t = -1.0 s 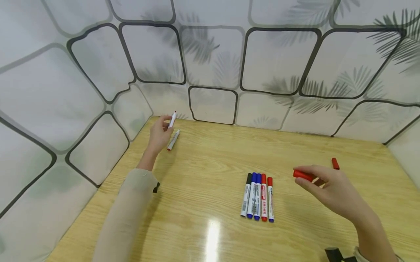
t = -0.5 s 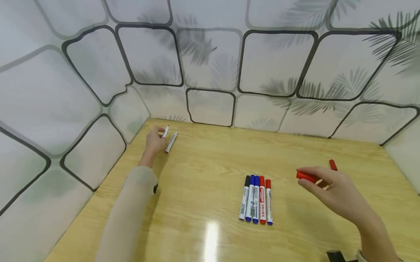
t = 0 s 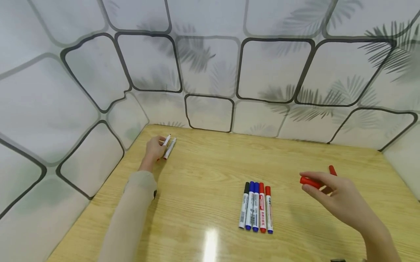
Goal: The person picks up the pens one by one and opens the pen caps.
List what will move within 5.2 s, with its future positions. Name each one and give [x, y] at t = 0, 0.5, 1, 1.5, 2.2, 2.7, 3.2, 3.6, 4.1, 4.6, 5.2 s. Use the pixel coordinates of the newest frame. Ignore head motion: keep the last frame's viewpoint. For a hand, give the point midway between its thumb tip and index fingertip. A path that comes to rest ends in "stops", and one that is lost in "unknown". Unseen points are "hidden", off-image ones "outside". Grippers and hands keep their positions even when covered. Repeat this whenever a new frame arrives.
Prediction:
white marker with red end: [165, 144] [169, 148] [171, 148] stops
red pen cap: [310, 183] [308, 183] [308, 183] [308, 182] [308, 182] [311, 178] [320, 173] [322, 168] [330, 167] [334, 161] [334, 161]
left hand: [166, 143] [171, 144] [174, 145] [174, 145] [167, 137] [169, 133] [178, 136] [173, 135] stops
right hand: [300, 183] [299, 185] [299, 185] [299, 185] [299, 181] [305, 180] [313, 174] [314, 168] [327, 165] [331, 158] [331, 157]

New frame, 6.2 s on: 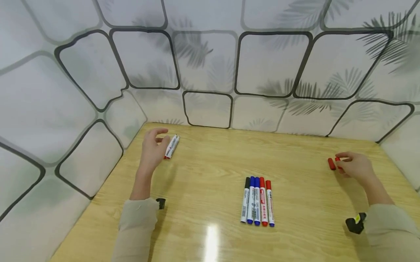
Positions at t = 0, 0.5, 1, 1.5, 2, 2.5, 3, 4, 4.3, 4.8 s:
red pen cap: [331, 164] [331, 164] [327, 164] [324, 163] [320, 161] [326, 161] [326, 161] [331, 163] stops
left hand: [168, 134] [167, 134] [167, 134] [168, 134] [167, 134] [165, 134] [166, 134] [174, 136] [186, 138] [213, 151]
right hand: [335, 158] [335, 159] [336, 159] [335, 159] [329, 157] [333, 159] [333, 159] [324, 155] [312, 154] [301, 159]

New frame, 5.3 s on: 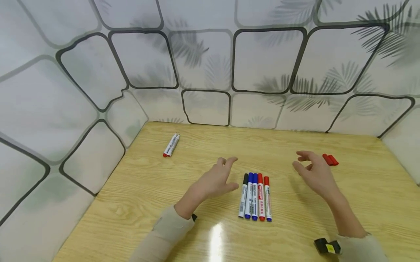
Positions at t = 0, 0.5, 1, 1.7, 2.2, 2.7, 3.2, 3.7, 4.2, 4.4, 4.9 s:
white marker with black tip: [243, 200] [243, 200] [240, 198] [229, 188] [225, 185] [226, 174] [230, 168] [244, 170] [249, 173] stops
black pen cap: [245, 178] [246, 176] [240, 176] [240, 179] [237, 175] [241, 168] [250, 165] [261, 170] [266, 174] stops
left hand: [237, 171] [249, 191] [242, 196] [234, 195] [228, 188] [226, 174] [233, 170] [240, 169] [243, 172] stops
right hand: [295, 157] [294, 159] [293, 159] [293, 160] [293, 161] [287, 161] [271, 165] [256, 172] [255, 175] [257, 177] [257, 179]

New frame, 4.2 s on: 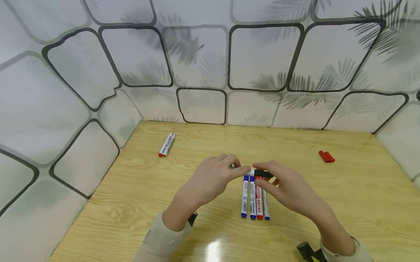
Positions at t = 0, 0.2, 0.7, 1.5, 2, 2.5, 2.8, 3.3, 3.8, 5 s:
white marker with black tip: [247, 172] [247, 174] [246, 174] [242, 178] [236, 179] [243, 183] [238, 178] [241, 175] [240, 179] [203, 164]
black pen cap: [263, 173] [264, 174] [262, 176] [255, 178] [250, 178] [257, 184] [254, 180] [260, 178] [257, 183] [292, 171]
left hand: [240, 171] [240, 172] [240, 173] [236, 179] [231, 182] [235, 184] [233, 179] [238, 176] [235, 180] [200, 169]
right hand: [253, 175] [254, 176] [255, 178] [253, 180] [250, 178] [256, 186] [251, 182] [252, 181] [249, 186] [287, 174]

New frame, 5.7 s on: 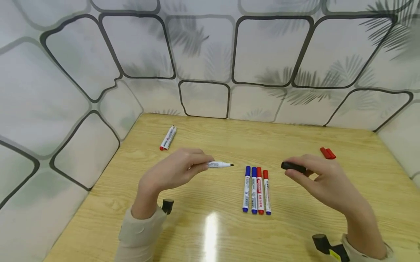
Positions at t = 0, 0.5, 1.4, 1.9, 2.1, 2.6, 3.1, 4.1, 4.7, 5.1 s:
white marker with black tip: [216, 165] [217, 165] [207, 151] [185, 137] [175, 134] [164, 124] [160, 136] [164, 135] stops
black pen cap: [293, 167] [291, 169] [288, 170] [280, 175] stops
left hand: [212, 166] [213, 165] [207, 152] [188, 135] [181, 130] [167, 124] [162, 133] [165, 132] [168, 132] [170, 133]
right hand: [285, 174] [282, 173] [280, 173] [273, 178] stops

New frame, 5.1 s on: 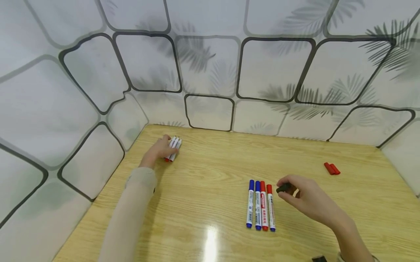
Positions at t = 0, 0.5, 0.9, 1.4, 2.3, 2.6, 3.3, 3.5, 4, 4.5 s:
black pen cap: [284, 188] [288, 185] [289, 184] [290, 184] [291, 183] [292, 181] [300, 178] [304, 176] [312, 173] [321, 168]
left hand: [174, 143] [171, 144] [169, 146] [170, 147] [169, 147] [167, 142] [174, 134] [179, 134] [185, 136] [185, 136]
right hand: [277, 191] [280, 188] [282, 188] [283, 187] [285, 186] [287, 185] [294, 181] [298, 178] [312, 172] [321, 164]

